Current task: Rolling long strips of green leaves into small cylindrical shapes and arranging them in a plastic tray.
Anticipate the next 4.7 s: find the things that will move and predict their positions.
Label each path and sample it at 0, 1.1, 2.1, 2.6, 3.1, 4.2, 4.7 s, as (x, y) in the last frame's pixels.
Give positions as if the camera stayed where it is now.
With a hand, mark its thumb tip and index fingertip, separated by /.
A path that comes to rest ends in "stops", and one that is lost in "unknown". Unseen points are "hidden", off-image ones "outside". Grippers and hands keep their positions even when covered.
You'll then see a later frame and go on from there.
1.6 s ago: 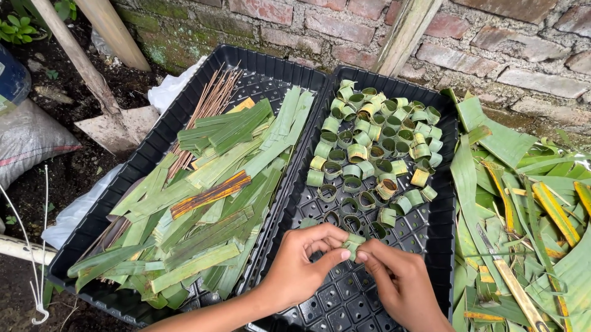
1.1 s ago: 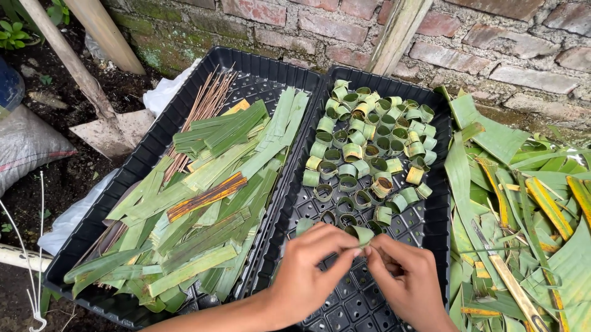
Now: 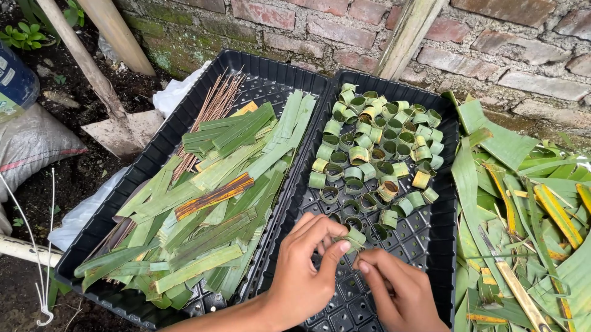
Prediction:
green leaf ring: (353, 241) (348, 257) (353, 268) (366, 215) (362, 211) stops
green leaf strip: (212, 238) (212, 238) (212, 238) (212, 238) (212, 238) (210, 231) (198, 227)
left hand: (344, 241)/(345, 242) (348, 269)/(355, 259) (345, 279)/(351, 279) (317, 272)/(323, 253) (252, 242)/(257, 230) (193, 247)/(198, 240) (192, 233)/(196, 225)
right hand: (364, 266)/(356, 268) (362, 276)/(359, 288) (373, 271)/(363, 277) (372, 213)/(374, 226) (375, 263)/(383, 273) (239, 220)/(238, 210) (234, 203)/(230, 193)

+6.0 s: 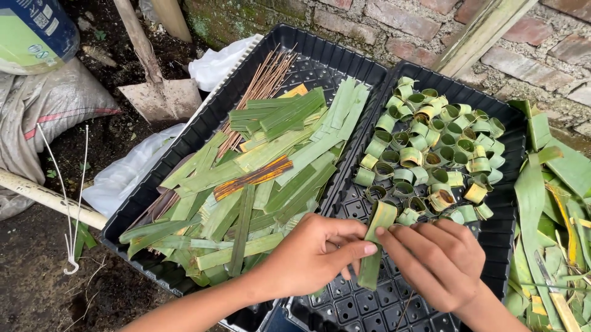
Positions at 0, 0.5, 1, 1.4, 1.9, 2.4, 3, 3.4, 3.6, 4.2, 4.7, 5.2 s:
green leaf strip: (377, 242) (376, 244) (380, 252) (410, 244) (451, 249) (524, 262) (512, 245) (447, 231) (433, 226) (426, 229) (428, 231) (455, 229)
thin brown stick: (406, 308) (406, 308) (406, 308) (406, 308) (406, 308) (406, 308) (406, 308) (406, 308) (403, 305) (392, 277) hidden hidden
left hand: (374, 248)/(369, 261) (374, 245)/(369, 261) (370, 245)/(382, 253) (394, 240)/(405, 243) (420, 245)/(430, 238) (476, 260)/(479, 260) (473, 261)/(462, 231) (422, 235)/(424, 234) (406, 232)/(410, 227) (404, 229)/(409, 225) (408, 230)/(409, 227) (429, 233)/(432, 227)
right hand: (389, 247)/(382, 230) (391, 256)/(379, 242) (387, 259)/(391, 241) (404, 267)/(402, 250) (429, 278)/(439, 261) (488, 275)/(487, 268) (474, 256)/(472, 263) (441, 271)/(446, 259) (457, 298)/(426, 274) (430, 290)/(423, 278) (390, 277)/(387, 282) (438, 245)/(434, 251)

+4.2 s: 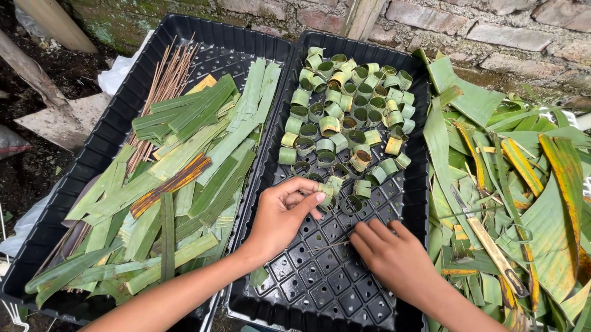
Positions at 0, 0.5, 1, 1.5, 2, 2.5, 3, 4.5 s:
green leaf strip: (325, 195) (327, 194) (337, 190) (357, 184) (351, 181) (349, 200) (349, 208) (356, 211)
left hand: (323, 198)/(327, 193) (325, 199)/(326, 195) (337, 197)/(339, 191) (357, 199)/(358, 192) (348, 198)/(354, 186) (346, 203)/(354, 201) (346, 207)/(356, 203) (353, 217)/(357, 218)
right hand: (366, 247)/(358, 239) (328, 246)/(326, 251) (348, 206)/(346, 212) (366, 202)/(365, 211) (360, 201)/(359, 205) (360, 207)/(360, 218) (361, 217)/(363, 231) (371, 221)/(369, 233)

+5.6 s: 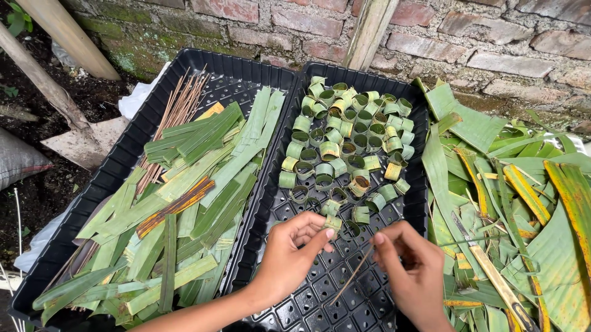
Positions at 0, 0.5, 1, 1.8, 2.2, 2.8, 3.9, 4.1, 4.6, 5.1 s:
green leaf strip: (332, 225) (365, 246) (379, 237) (385, 230) stops
yellow-brown leaf strip: (176, 207) (176, 207) (176, 207) (176, 207) (177, 203) (174, 208) (300, 222) (333, 234) (385, 238) (349, 233)
thin brown stick: (354, 274) (358, 286) (358, 286) hidden hidden hidden hidden hidden hidden hidden
left hand: (333, 233)/(334, 233) (359, 248)/(363, 239) (352, 249)/(362, 243) (190, 230)/(206, 223) (148, 231)/(152, 214) (148, 233)/(145, 230) (293, 231)/(299, 234) (339, 229)/(343, 240) (380, 233)/(391, 222) (348, 222)/(361, 225)
right hand: (378, 237)/(373, 249) (371, 264)/(367, 235) (378, 244)/(385, 235) (232, 242)/(234, 212) (197, 211)/(197, 180) (198, 189)/(198, 181) (317, 186)/(320, 185) (356, 213)/(357, 212) (389, 246)/(390, 230) (362, 232)/(362, 215)

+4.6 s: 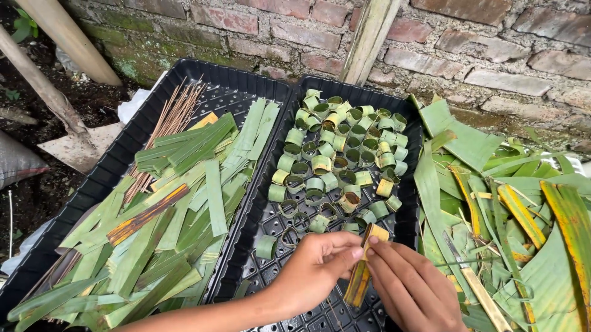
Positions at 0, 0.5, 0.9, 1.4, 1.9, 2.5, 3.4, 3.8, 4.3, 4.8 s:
yellow-brown leaf strip: (366, 260) (330, 252) (328, 242) (338, 240) (343, 251) (310, 268) (323, 246) (327, 248) (331, 249) (334, 256)
left hand: (361, 253)/(374, 242) (331, 240)/(344, 244) (325, 237)/(341, 228) (323, 242)/(340, 226) (331, 268)/(332, 246) (301, 280)/(306, 274) (320, 254)/(324, 246) (324, 259)/(327, 250) (329, 265)/(330, 257) (329, 280)/(333, 273)
right hand: (367, 270)/(370, 253) (342, 253)/(343, 236) (317, 273)/(324, 243) (340, 253)/(339, 246) (346, 261)/(352, 270) (321, 301)/(335, 284) (334, 265)/(336, 271) (340, 263)/(338, 270) (343, 266)/(340, 274) (343, 272)/(343, 283)

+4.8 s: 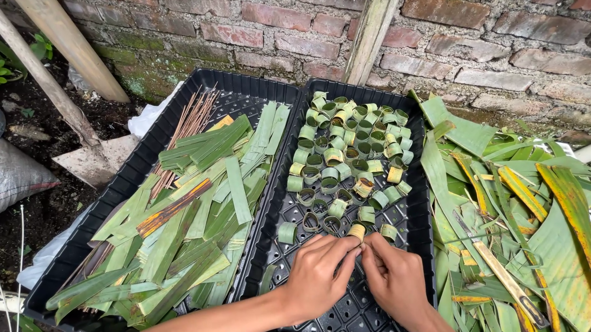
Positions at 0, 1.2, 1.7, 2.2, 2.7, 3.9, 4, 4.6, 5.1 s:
yellow-brown leaf strip: (356, 232) (354, 238) (360, 230) (361, 230) (358, 227) (326, 239) (321, 241) (319, 237) hidden
left hand: (356, 251)/(359, 245) (349, 239)/(357, 239) (356, 230)/(362, 231) (357, 238)/(364, 229) (352, 227)/(361, 233) (322, 245)/(329, 237) (316, 248)/(326, 237) (308, 247)/(318, 249) (185, 248)/(183, 232)
right hand: (366, 248)/(366, 259) (363, 246)/(365, 258) (366, 239)/(370, 250) (369, 239)/(371, 256) (367, 241)/(368, 252) (369, 248)/(367, 253) (368, 256)/(372, 259) (361, 273)/(370, 266) (253, 247)/(258, 239)

